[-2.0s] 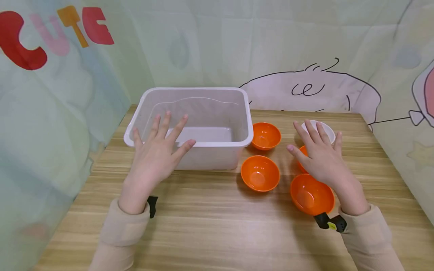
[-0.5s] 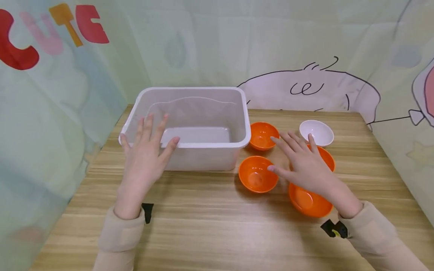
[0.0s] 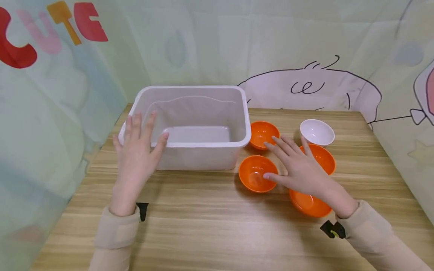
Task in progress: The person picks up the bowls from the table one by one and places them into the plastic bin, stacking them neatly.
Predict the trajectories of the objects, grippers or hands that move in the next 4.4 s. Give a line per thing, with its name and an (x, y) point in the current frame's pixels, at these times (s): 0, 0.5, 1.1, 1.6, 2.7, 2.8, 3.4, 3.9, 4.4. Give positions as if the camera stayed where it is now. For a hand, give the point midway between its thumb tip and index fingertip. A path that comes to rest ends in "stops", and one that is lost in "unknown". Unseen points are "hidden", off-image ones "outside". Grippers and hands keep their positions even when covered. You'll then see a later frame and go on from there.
left hand: (155, 122) (141, 121) (130, 120) (122, 121) (118, 122) stops
right hand: (256, 158) (248, 169) (246, 173) stops

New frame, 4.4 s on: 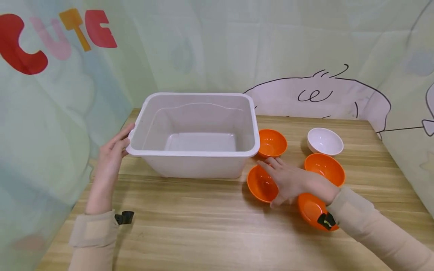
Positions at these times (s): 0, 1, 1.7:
orange bowl: (267, 184) (286, 168) (295, 149)
right hand: (255, 181) (274, 168) (281, 151)

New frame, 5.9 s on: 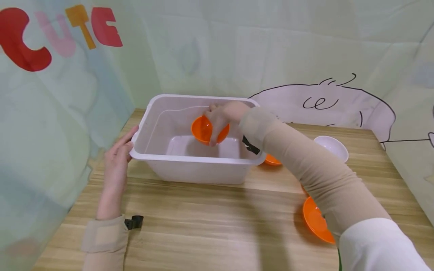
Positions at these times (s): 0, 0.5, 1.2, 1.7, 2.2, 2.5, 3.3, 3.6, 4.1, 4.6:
orange bowl: (210, 129) (209, 136) (209, 142) stops
right hand: (199, 130) (199, 136) (200, 144) (198, 144) (197, 145) (197, 144) (197, 141) (196, 138) (194, 133) (192, 131)

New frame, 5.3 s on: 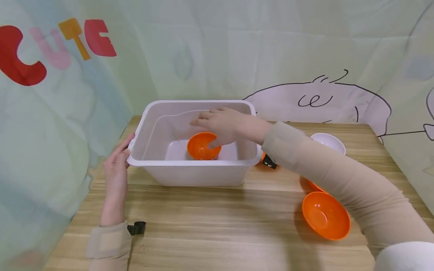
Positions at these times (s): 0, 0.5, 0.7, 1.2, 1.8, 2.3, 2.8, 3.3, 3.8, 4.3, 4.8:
right hand: (192, 135) (197, 135) (198, 135) (207, 134) (220, 138) (231, 144) (241, 147) (251, 152) (264, 159) (275, 167) (285, 176)

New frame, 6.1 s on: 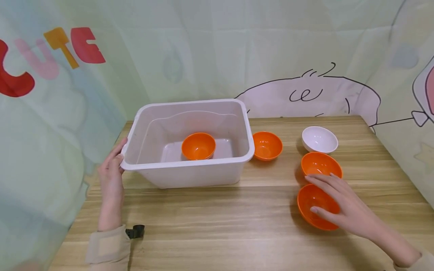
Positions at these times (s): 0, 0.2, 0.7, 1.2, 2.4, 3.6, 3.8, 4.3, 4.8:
right hand: (298, 193) (300, 197) (302, 204) (304, 208) (302, 209) (300, 210) (300, 209) (300, 206) (300, 201)

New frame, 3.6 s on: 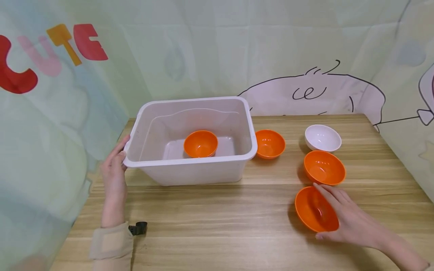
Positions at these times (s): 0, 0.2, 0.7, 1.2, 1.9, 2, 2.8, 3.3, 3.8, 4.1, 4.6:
orange bowl: (319, 209) (319, 209) (318, 206) (318, 201) (318, 191) (318, 189) (310, 170) (303, 161) (293, 155) (289, 152) (277, 144)
right hand: (302, 208) (302, 208) (302, 205) (303, 200) (303, 190) (303, 187) (296, 170) (290, 162) (280, 155) (275, 152) (266, 144)

